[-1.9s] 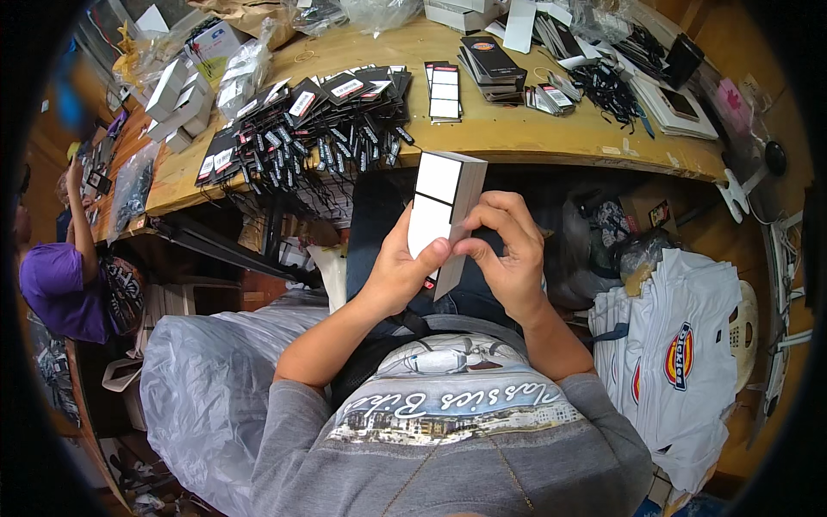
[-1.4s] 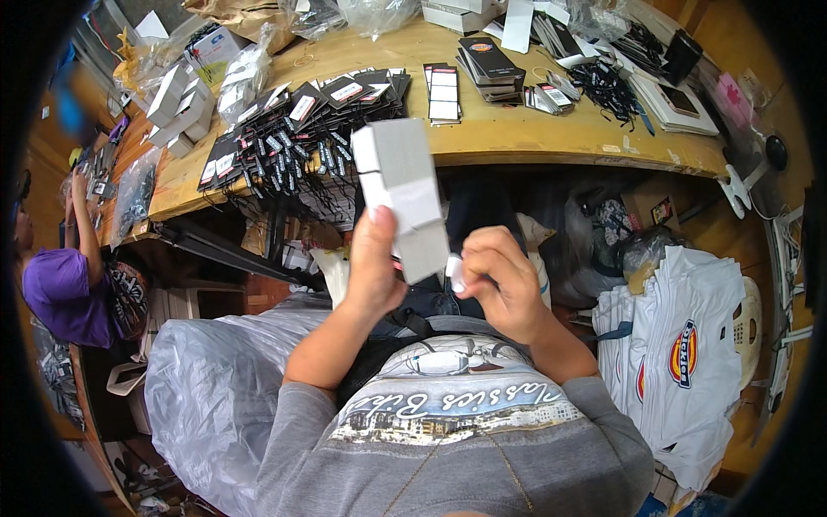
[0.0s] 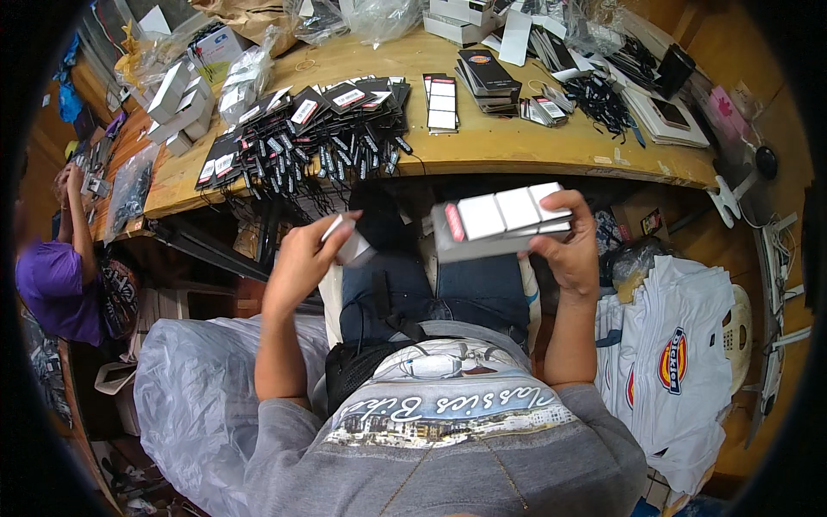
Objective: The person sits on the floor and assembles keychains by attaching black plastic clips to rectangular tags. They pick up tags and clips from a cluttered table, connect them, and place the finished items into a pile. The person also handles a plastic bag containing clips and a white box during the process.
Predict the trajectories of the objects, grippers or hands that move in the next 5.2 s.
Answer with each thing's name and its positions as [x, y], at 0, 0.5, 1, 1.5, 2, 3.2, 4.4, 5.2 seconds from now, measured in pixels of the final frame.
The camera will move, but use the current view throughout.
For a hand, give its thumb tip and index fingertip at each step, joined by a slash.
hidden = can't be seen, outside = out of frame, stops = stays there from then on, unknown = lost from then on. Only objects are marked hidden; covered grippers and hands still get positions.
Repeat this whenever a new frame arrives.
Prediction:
stack of white tags: [501, 221] [475, 179] [462, 78] [444, 88] stops
long white tag: hidden hidden hidden hidden [440, 79] [489, 119] [481, 226] [466, 236]
black Dickies tag: [487, 69] [487, 69] [487, 69] [487, 69] [485, 69] [516, 65] [491, 183] [473, 195]
left hand: [352, 234]/[352, 219] [424, 173]/[443, 153] [457, 59]/[432, 65] [440, 69]/[429, 71] [438, 60]/[423, 55] [472, 24]/[469, 24] [457, 151]/[455, 157] [441, 172]/[424, 171]
right hand: [531, 245]/[545, 208] [457, 240]/[478, 223] outside [531, 60]/[527, 52] [483, 67]/[494, 59] [543, 80]/[539, 63] [568, 104]/[572, 106] [613, 112]/[607, 105]

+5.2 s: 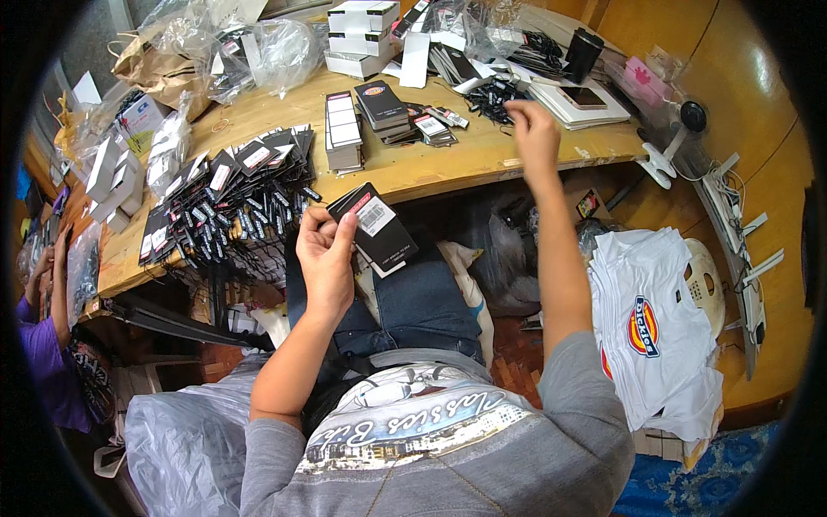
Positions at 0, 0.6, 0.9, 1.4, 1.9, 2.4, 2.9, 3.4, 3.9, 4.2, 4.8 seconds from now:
long white tag: [384, 269] [375, 291] [375, 294] [376, 299] [393, 279] [368, 328] [357, 312] hidden hidden hidden [319, 274]
black Dickies tag: [377, 231] [376, 254] [376, 257] [376, 260] [412, 244] [396, 302] [355, 273] [334, 265] [354, 264] [361, 261] [347, 263]
small barcode tag: [372, 213] [371, 239] [373, 242] [375, 244] [422, 230] [407, 291] [356, 253] [358, 263] stops
black string with clip: hidden hidden hidden [511, 32] [480, 87] [440, 228] [431, 243] hidden hidden hidden hidden
left hand: [349, 214]/[333, 216] [351, 235]/[334, 235] [353, 240]/[336, 241] [354, 240]/[345, 236] [401, 222]/[405, 207] [399, 279]/[404, 273] [341, 245]/[337, 242] [346, 259]/[323, 257] [358, 272]/[348, 267] [359, 284]/[351, 273] [337, 272]/[327, 259]
right hand: [516, 113]/[510, 107] [498, 91]/[487, 91] [488, 101]/[485, 94] [499, 34]/[500, 26] [498, 75]/[484, 51] [535, 161]/[528, 144] [436, 225]/[434, 217] [373, 261]/[377, 258] [370, 264]/[378, 265] stops

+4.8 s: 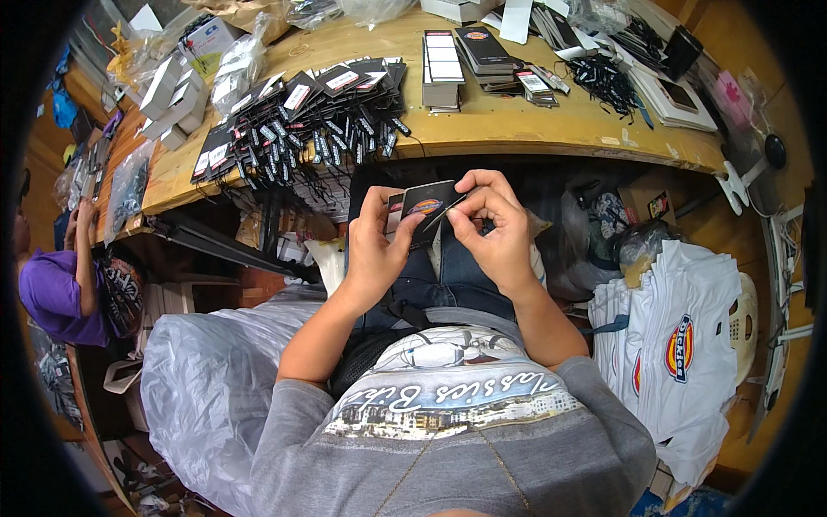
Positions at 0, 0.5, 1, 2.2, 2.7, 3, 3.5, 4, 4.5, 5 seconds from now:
long white tag: [394, 213] hidden hidden [420, 236] [389, 282] [379, 284] [386, 282] [421, 225] [409, 262] [403, 275]
black Dickies tag: [428, 207] [437, 212] [441, 214] [438, 219] [407, 259] [406, 262] [414, 265] [429, 224] [421, 248] [411, 273]
small barcode tag: [446, 211] [445, 221] [445, 226] [448, 214] [422, 239] [420, 248] [425, 249] [436, 231] hidden hidden
black string with clip: hidden hidden hidden hidden hidden hidden [341, 200] [425, 220] [436, 225] [437, 225]
left hand: [415, 214]/[406, 198] [425, 226]/[419, 208] [421, 231]/[423, 210] [417, 227]/[430, 215] [417, 234]/[417, 226] [415, 229]/[417, 228] [331, 189]/[340, 190] [399, 217]/[406, 205] [420, 225]/[406, 209] [426, 226]/[412, 215]
right hand: [454, 214]/[462, 214] [456, 219]/[464, 218] [457, 220]/[464, 220] [445, 226]/[456, 222] [431, 247]/[439, 236] [434, 247]/[431, 231] [434, 243]/[431, 225] [449, 221]/[447, 209] [450, 226]/[451, 214] [450, 227]/[452, 218]

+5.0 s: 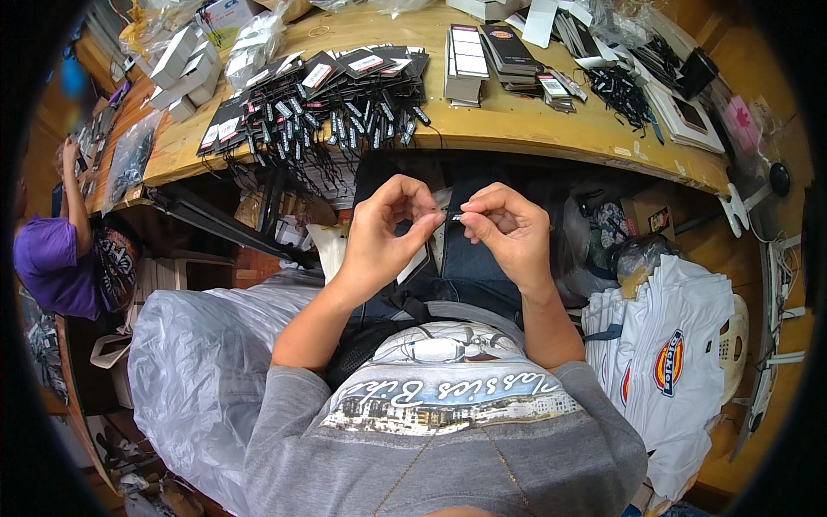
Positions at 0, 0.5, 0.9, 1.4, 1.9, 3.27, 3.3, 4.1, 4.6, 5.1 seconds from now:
long white tag: [412, 265] [416, 254] [443, 218] [470, 183] [462, 201] [155, 123] [159, 124] hidden hidden hidden
black Dickies tag: [421, 264] [425, 255] [451, 217] [477, 179] [469, 199] [178, 125] [180, 127] hidden hidden hidden
black string with clip: [451, 217] [458, 210] [515, 166] [501, 154] [507, 157] [169, 220] [174, 206] hidden hidden hidden
long white tag: hidden hidden hidden hidden hidden hidden hidden [467, 52] [467, 49] [455, 22]
black Dickies tag: [507, 44] [507, 44] [507, 44] [507, 44] [507, 44] [507, 44] [507, 44] [507, 44] [506, 41] [519, 29]
left hand: [440, 217]/[427, 204] [449, 210]/[440, 180] [440, 203]/[430, 164] [445, 211]/[441, 180] [443, 212]/[440, 186] [159, 181]/[151, 163] [165, 172]/[158, 155] [401, 40]/[399, 15] [464, 56]/[456, 13] outside
right hand: [464, 220]/[467, 211] [464, 213]/[463, 205] [504, 159]/[519, 163] [495, 152]/[507, 153] [509, 163]/[516, 162] [462, 308]/[434, 273] [462, 306]/[434, 273] [518, 47]/[513, 19] [509, 57]/[502, 21] [520, 12]/outside

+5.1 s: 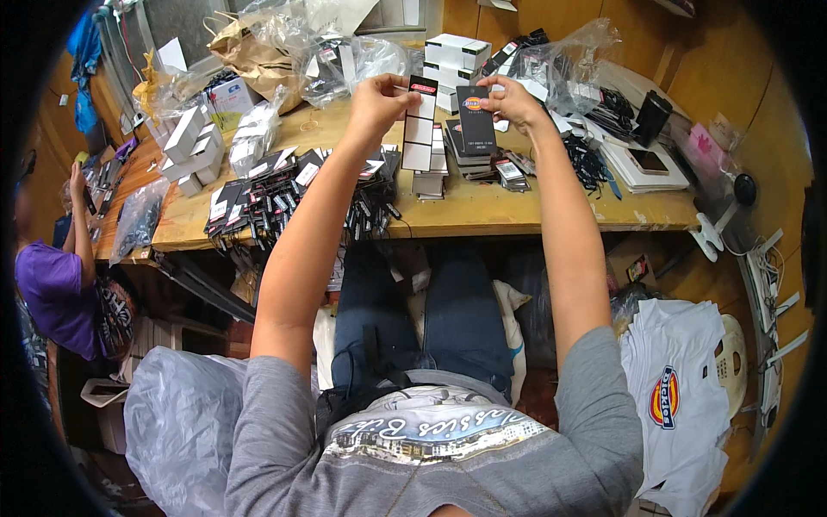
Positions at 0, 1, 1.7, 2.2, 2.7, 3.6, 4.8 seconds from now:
long white tag: [419, 124] [437, 291] [441, 314] [468, 294] [436, 310] [433, 314] [373, 333]
black Dickies tag: [476, 120] [444, 238] [450, 263] [464, 251] [445, 271] [441, 276] [399, 311]
small barcode tag: hidden hidden [537, 156] [482, 218] [450, 250] [447, 258] [416, 299]
black string with clip: hidden hidden hidden hidden hidden [583, 135] [481, 245]
left hand: [420, 96]/[412, 87] [432, 215]/[420, 213] [435, 242]/[429, 239] [447, 233]/[434, 231] [437, 245]/[425, 238] [433, 251]/[427, 245] [405, 291]/[410, 281]
right hand: [479, 102]/[478, 86] [535, 166]/[536, 160] [539, 155]/[537, 134] [492, 214]/[494, 192] [584, 175]/[586, 174] [580, 117]/[579, 122] [556, 210]/[542, 190]

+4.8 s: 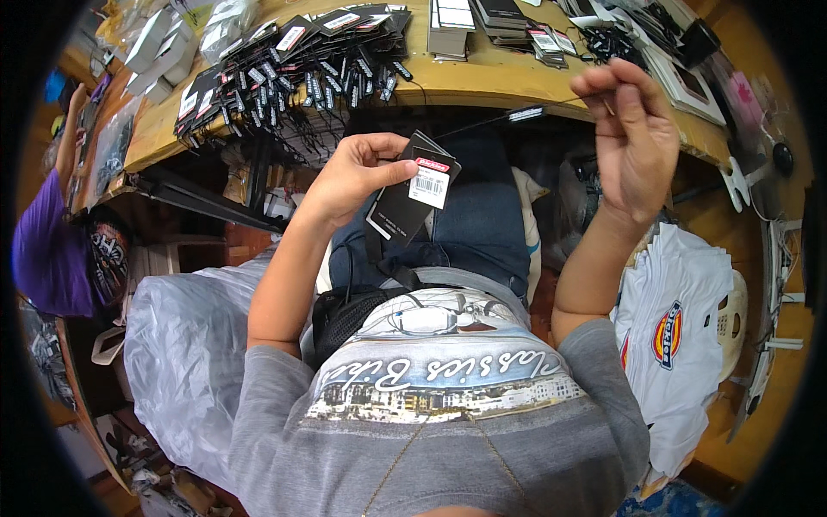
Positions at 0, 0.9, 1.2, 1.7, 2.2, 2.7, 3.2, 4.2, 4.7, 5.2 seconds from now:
long white tag: [376, 225] [397, 236] hidden hidden hidden hidden hidden [429, 190] [403, 218] [424, 197]
black Dickies tag: [408, 196] [398, 186] [402, 167] [413, 177] [420, 173] [436, 170] [440, 176] [444, 172] [427, 200] [440, 205]
small barcode tag: [430, 181] [426, 167] [430, 175] [433, 170] [443, 172] [437, 185] [443, 183] [455, 169] [433, 189] hidden
black string with clip: [523, 115] hidden hidden [442, 215] [460, 210] [455, 208] [450, 206] hidden hidden [385, 152]
left hand: [417, 170]/[423, 158] [409, 165]/[400, 142] [418, 171]/[409, 146] [419, 184]/[418, 159] [421, 181]/[423, 152] [420, 188]/[422, 163] [416, 197]/[430, 167] [421, 188]/[431, 173] [421, 188]/[420, 181] [364, 147]/[367, 143]
right hand: [630, 87]/[613, 59] [442, 166]/[447, 163] [444, 168]/[452, 167] [444, 174]/[452, 174] [456, 166]/[461, 165] [457, 179]/[462, 178] [455, 180]/[461, 181] [450, 185]/[462, 181] [432, 197]/[441, 191] [458, 195]/[456, 194]

